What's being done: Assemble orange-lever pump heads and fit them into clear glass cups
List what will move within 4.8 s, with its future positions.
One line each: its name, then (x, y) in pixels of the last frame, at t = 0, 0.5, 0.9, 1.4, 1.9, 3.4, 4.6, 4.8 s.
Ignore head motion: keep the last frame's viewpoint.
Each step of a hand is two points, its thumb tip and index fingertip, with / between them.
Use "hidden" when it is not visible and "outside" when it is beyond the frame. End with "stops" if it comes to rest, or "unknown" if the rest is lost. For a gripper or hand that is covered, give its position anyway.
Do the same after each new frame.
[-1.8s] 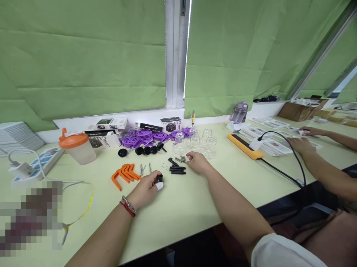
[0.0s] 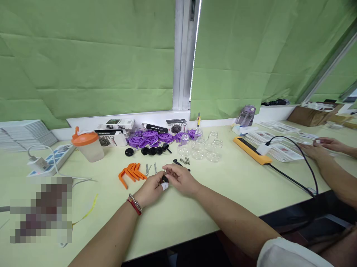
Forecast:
black plastic pump stem: (165, 179) (164, 179) (163, 180) (161, 191) (158, 192) (155, 202) hidden hidden
black plastic pump stem: (183, 174) (183, 174) (183, 174) (183, 174) (183, 174) (166, 178) (165, 183) (165, 183)
left hand: (167, 183)/(168, 182) (167, 184)/(168, 183) (168, 183)/(169, 178) (164, 185)/(164, 183) (156, 185)/(159, 186) (169, 181)/(172, 179) (171, 186)/(169, 187) (172, 186)/(169, 187)
right hand: (168, 176)/(162, 169) (169, 178)/(162, 178) (169, 179)/(162, 179) (182, 161)/(178, 159) (186, 166)/(186, 168) (170, 184)/(169, 184) (183, 163)/(181, 163) (183, 162)/(181, 163)

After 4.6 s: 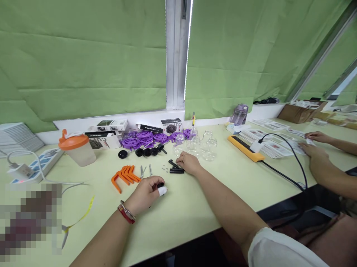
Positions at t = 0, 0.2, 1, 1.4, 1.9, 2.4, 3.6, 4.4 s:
small metal spring: (183, 162) (183, 162) (183, 162) (183, 162) (183, 162) (183, 161) hidden (186, 154)
right hand: (178, 163)/(176, 164) (178, 163)/(176, 164) (171, 167)/(168, 168) (164, 181)/(160, 183) (164, 183)/(159, 185) (186, 163)/(183, 159) (194, 166)/(188, 163) (186, 156)/(184, 156)

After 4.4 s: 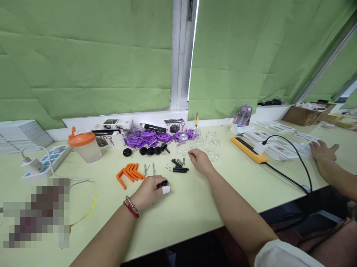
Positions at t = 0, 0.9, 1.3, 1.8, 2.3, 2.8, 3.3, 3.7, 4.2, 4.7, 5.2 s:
black plastic pump stem: (163, 183) (163, 183) (164, 183) (164, 183) (164, 183) (163, 184) (162, 190) (152, 199) (156, 197) stops
small metal spring: (189, 154) (167, 177) (167, 177) (166, 180) hidden hidden hidden hidden hidden hidden hidden
left hand: (170, 188)/(170, 190) (170, 188)/(166, 191) (170, 188)/(165, 192) (172, 188)/(165, 192) (171, 188)/(166, 192) (172, 188)/(167, 191) (153, 187)/(153, 185) (150, 190)/(152, 189) (152, 183)/(151, 184) (153, 176)/(153, 179) (155, 176)/(154, 180)
right hand: (190, 156)/(187, 156) (167, 176)/(167, 174) (167, 177)/(167, 175) (167, 183)/(168, 182) (167, 185)/(166, 185) (166, 186)/(166, 187) (162, 182)/(165, 180) (154, 188)/(154, 187) (171, 166)/(169, 166) (179, 163)/(179, 163) (179, 176)/(179, 170)

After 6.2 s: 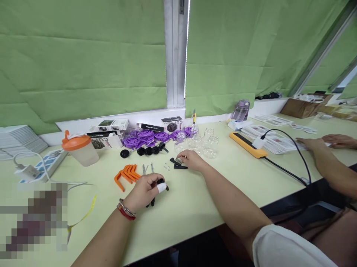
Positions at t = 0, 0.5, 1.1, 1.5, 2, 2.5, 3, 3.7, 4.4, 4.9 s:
right hand: (180, 158)/(176, 159) (179, 161)/(175, 162) (180, 162)/(177, 165) (180, 162)/(178, 165) (169, 173)/(166, 175) (166, 182)/(162, 183) (166, 182)/(162, 183) (186, 154)/(182, 154) (186, 158)/(186, 158) (187, 160)/(185, 160)

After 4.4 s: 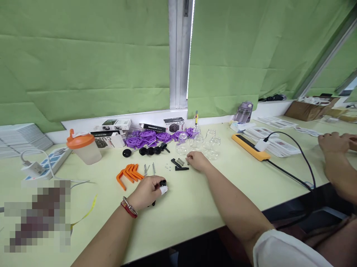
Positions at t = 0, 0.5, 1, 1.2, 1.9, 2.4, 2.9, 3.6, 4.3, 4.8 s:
black plastic pump stem: (163, 183) (163, 183) (162, 183) (162, 183) (163, 183) (163, 183) (161, 183) (164, 191) (157, 195) (158, 195)
small metal spring: (187, 159) (183, 159) (178, 157) (171, 160) (165, 176) (163, 176) hidden hidden hidden hidden
left hand: (167, 188)/(165, 191) (167, 188)/(165, 191) (165, 188)/(162, 192) (166, 188)/(162, 192) (166, 188)/(163, 191) (166, 188)/(163, 191) (166, 187)/(164, 190) (157, 182)/(156, 183) (154, 190)/(154, 190) (155, 185)/(155, 185)
right hand: (187, 159)/(187, 158) (189, 161)/(187, 161) (179, 157)/(178, 158) (176, 162)/(172, 162) (167, 177)/(162, 176) (165, 179)/(162, 177) (167, 184)/(164, 185) (162, 183)/(165, 182) (156, 188)/(157, 186) (172, 171)/(172, 170)

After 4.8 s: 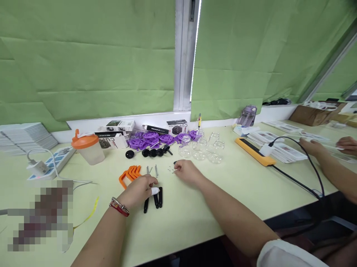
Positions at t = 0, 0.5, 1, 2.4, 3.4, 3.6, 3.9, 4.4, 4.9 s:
black plastic pump stem: (184, 173) (183, 174) (166, 179) (169, 188) stops
left hand: (158, 188)/(158, 188) (161, 182)/(163, 182) (170, 184)/(172, 180) (172, 190)/(171, 195) (172, 191)/(171, 195) (173, 191)/(171, 195) (173, 191)/(171, 195) (172, 191)/(168, 197) (171, 191)/(167, 195)
right hand: (174, 174)/(175, 173) (188, 178)/(187, 176) (171, 188)/(170, 188) (182, 165)/(179, 165) (182, 165)/(180, 167) (181, 164)/(180, 167) (181, 164)/(180, 167) (174, 172)/(174, 174) (171, 187)/(169, 187)

